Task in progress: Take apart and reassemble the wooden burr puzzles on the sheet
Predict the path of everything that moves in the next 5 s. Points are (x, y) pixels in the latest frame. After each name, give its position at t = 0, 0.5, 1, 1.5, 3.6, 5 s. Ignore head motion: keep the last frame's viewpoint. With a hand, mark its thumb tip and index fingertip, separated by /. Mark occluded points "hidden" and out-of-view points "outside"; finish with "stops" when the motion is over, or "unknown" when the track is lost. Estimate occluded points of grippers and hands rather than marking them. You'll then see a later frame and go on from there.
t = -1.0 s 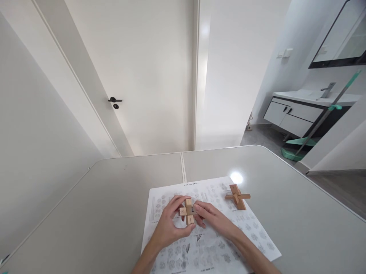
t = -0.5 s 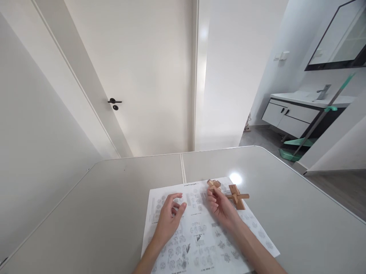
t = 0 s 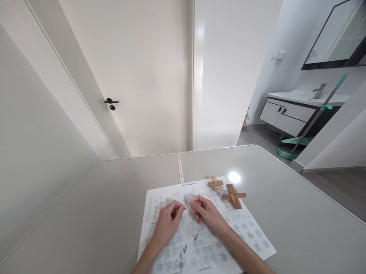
large brown flat-slat burr puzzle: (234, 196) (234, 196) (234, 196) (234, 196) (220, 229) (193, 208)
left hand: (185, 206)/(184, 216) (186, 210)/(185, 219) (183, 213)/(181, 220) (185, 210)/(184, 219) (208, 269)/(195, 213) (201, 232)/(190, 194)
right hand: (191, 201)/(194, 209) (191, 201)/(192, 209) (190, 200)/(193, 208) (192, 203)/(194, 211) (230, 226)/(243, 253) (201, 205)/(198, 209)

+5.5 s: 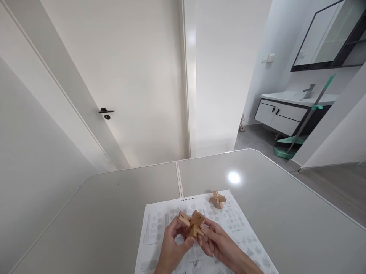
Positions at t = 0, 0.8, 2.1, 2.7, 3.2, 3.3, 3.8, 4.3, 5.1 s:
large brown flat-slat burr puzzle: (193, 225) (191, 229) (194, 233) (185, 224) (190, 230) (190, 231) (191, 232) (193, 239) (195, 239)
left hand: (195, 238)/(192, 228) (193, 235)/(188, 232) (201, 249)/(190, 208) (189, 226)/(174, 203) (197, 242)/(184, 208) (198, 244)/(186, 210) (200, 242)/(189, 208) (182, 227)/(188, 218) (185, 226)/(185, 231)
right hand: (201, 223)/(199, 228) (198, 226)/(204, 238) (203, 228)/(206, 239) (202, 221)/(207, 233) (204, 224)/(199, 218) (201, 230)/(196, 229) (200, 240)/(199, 244) (207, 235)/(204, 240) (204, 233)/(204, 234)

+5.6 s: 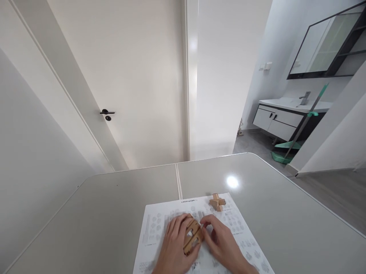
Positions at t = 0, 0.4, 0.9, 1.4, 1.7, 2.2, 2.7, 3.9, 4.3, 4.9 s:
small light wooden burr puzzle: (217, 202) (217, 202) (217, 202) (220, 199) (201, 217) (191, 229) (196, 239) (225, 238) (234, 260) outside
large brown flat-slat burr puzzle: (193, 234) (162, 209) (157, 214) stops
left hand: (195, 244)/(195, 220) (166, 217)/(163, 203) (187, 237)/(192, 239) (190, 238)/(195, 240) (189, 228)/(191, 219) (192, 240)/(192, 217) (199, 259)/(198, 224) (190, 238)/(188, 218) (229, 262)/outside outside
right hand: (205, 228)/(202, 228) (205, 226)/(204, 228) (213, 210)/(212, 220) (220, 203)/(216, 204) (201, 224)/(208, 238) (197, 236)/(197, 247) (198, 251)/(196, 252) (230, 240)/(222, 236) (238, 273)/(227, 252) outside/(220, 266)

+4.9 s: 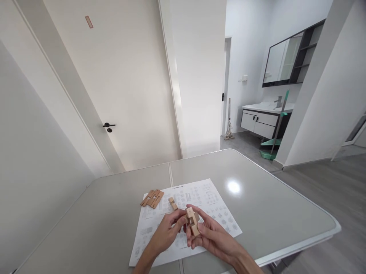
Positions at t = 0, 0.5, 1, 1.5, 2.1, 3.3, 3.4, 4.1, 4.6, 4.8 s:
small light wooden burr puzzle: (192, 221) (178, 225) (172, 206) (172, 206) (174, 206) hidden hidden (143, 220) stops
large brown flat-slat burr puzzle: (153, 199) (153, 199) (153, 199) (153, 199) (153, 199) (153, 199) (155, 199) (175, 207) (185, 215) (183, 217)
left hand: (187, 215)/(194, 220) (172, 218)/(171, 219) (166, 212)/(163, 216) (175, 217)/(168, 199) (181, 211)/(177, 199) (154, 207)/(149, 198) (156, 204)/(152, 195) (177, 215)/(176, 200) (176, 211)/(176, 211) (178, 210)/(177, 215)
right hand: (199, 226)/(187, 207) (183, 245)/(182, 209) (182, 204)/(181, 205) (200, 215)/(197, 217) (212, 228)/(210, 231) (212, 230)/(210, 233) (211, 230)/(210, 234) (212, 229)/(210, 234) (203, 231)/(195, 227) (193, 231)/(185, 222)

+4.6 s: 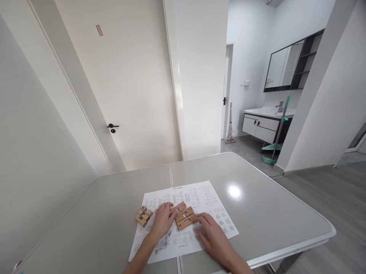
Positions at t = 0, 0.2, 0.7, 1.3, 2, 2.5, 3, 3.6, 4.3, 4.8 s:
large brown flat-slat burr puzzle: (184, 215) (182, 216) (183, 211) (197, 210) (196, 210) (198, 210) (199, 212) (198, 212) (166, 213) (168, 212)
left hand: (176, 210)/(175, 210) (177, 209)/(176, 214) (176, 209)/(179, 217) (193, 212)/(193, 222) (190, 213)/(191, 224) (196, 212)/(196, 223) (199, 212)/(199, 228) (199, 213)/(199, 228) (164, 215)/(168, 220) (166, 213)/(171, 215)
right hand: (200, 229)/(194, 226) (191, 230)/(183, 221) (197, 216)/(195, 215) (205, 203)/(195, 204) (200, 213)/(195, 197) (199, 218)/(197, 197) (202, 221)/(193, 202) (202, 221)/(192, 205) (192, 218)/(184, 208) (191, 215)/(191, 218)

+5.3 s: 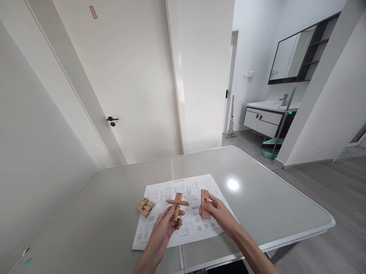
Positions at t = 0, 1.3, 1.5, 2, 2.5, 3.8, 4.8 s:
small light wooden burr puzzle: (146, 207) (146, 207) (146, 207) (146, 207) (146, 202) (196, 222) (192, 221)
large brown flat-slat burr puzzle: (177, 203) (188, 203) (189, 203) (190, 203) (203, 189) (205, 180) (205, 180)
left hand: (176, 206)/(180, 208) (185, 206)/(188, 216) (190, 211)/(194, 214) (188, 210)/(190, 219) (163, 207)/(156, 206) (205, 234)/(202, 211) (196, 235)/(187, 206)
right hand: (201, 203)/(201, 204) (199, 202)/(193, 200) (198, 201)/(195, 204) (198, 204)/(199, 209) (208, 186)/(210, 192) (207, 216)/(205, 216) (208, 219)/(201, 218)

